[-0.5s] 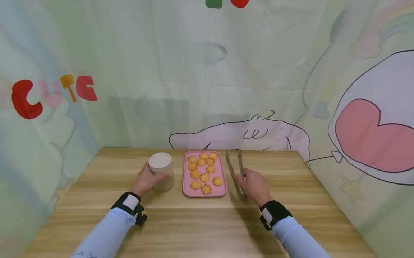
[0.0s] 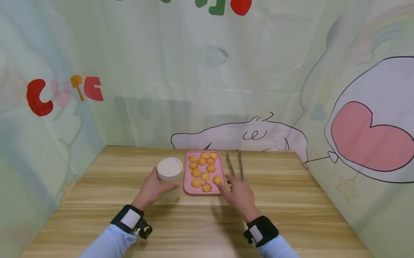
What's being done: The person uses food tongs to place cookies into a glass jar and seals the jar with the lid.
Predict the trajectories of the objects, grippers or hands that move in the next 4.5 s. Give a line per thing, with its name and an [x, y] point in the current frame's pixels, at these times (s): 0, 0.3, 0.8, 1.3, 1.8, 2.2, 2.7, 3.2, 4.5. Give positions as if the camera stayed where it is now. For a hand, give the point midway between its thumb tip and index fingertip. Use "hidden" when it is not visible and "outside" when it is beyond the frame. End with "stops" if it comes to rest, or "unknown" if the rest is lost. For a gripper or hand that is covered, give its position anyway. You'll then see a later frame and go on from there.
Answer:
clear glass jar: [171, 183] [179, 191] [190, 200] [195, 204] stops
white round jar lid: [169, 168] [181, 177] [199, 193] [206, 196] [205, 194] [205, 194] [204, 198] stops
left hand: [176, 175] [187, 182] [201, 197] [208, 200] [205, 201] stops
right hand: [226, 180] [217, 183] [207, 184] [210, 188] stops

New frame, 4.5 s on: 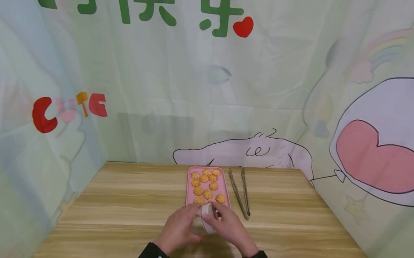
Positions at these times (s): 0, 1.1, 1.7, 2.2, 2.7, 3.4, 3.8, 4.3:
white round jar lid: [208, 217] [209, 218] [211, 219] [211, 218] [211, 219] [212, 219] [217, 218] [245, 205]
right hand: [211, 207] [211, 209] [215, 204] [214, 209] [215, 206] [215, 207] [218, 209] [248, 201]

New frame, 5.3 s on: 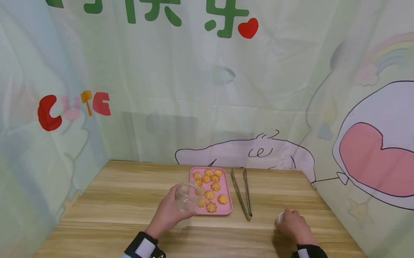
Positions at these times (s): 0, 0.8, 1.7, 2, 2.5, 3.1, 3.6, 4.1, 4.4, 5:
clear glass jar: [186, 203] [175, 203] stops
metal food tongs: [243, 194] [243, 194] [243, 194] [243, 194] [243, 194] [243, 192] [250, 189] [252, 188] [247, 195] [242, 203]
left hand: [194, 196] [182, 195] [177, 199] [174, 199] [170, 200] [169, 199] [171, 195] [178, 194] stops

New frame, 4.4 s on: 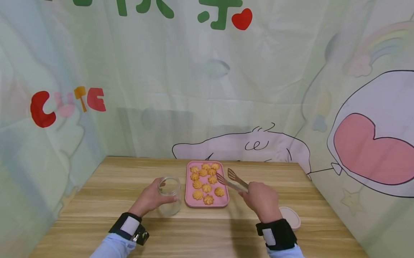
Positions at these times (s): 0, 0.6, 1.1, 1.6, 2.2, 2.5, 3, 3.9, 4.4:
metal food tongs: [242, 187] [237, 195] [237, 195] [236, 198] [236, 196] [236, 192] [224, 180] [194, 185] [195, 187]
golden swirl cookie: [219, 191] [219, 191] [219, 191] [220, 191] [219, 189] [218, 183] [205, 169] [171, 179] hidden
right hand: [249, 196] [245, 202] [245, 203] [243, 207] [243, 203] [242, 200] [231, 188] [203, 191] [204, 194]

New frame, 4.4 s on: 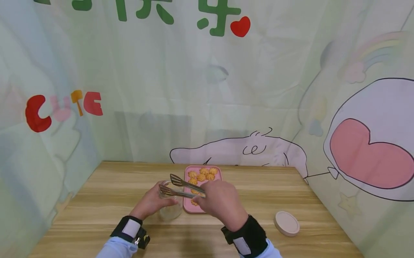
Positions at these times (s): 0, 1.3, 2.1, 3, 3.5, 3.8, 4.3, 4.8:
metal food tongs: [193, 192] [219, 189] [228, 206] [229, 210] stops
golden swirl cookie: [206, 204] [206, 204] [206, 204] [210, 202] [212, 201] stops
right hand: [203, 199] [226, 197] [237, 216] stops

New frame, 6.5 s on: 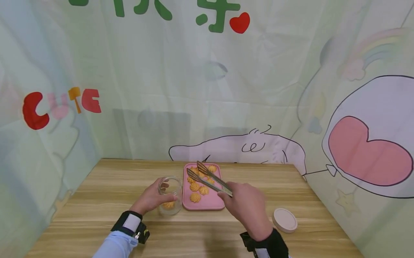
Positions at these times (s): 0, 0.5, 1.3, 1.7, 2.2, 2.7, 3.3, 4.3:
metal food tongs: [219, 186] [199, 186] [197, 187] [208, 183] [213, 193] [211, 200] [209, 205] [209, 206]
golden swirl cookie: [196, 171] [175, 173] [172, 204] stops
right hand: [226, 191] [208, 193] [207, 195] [216, 191] [223, 202] [221, 208] [219, 214] [219, 216]

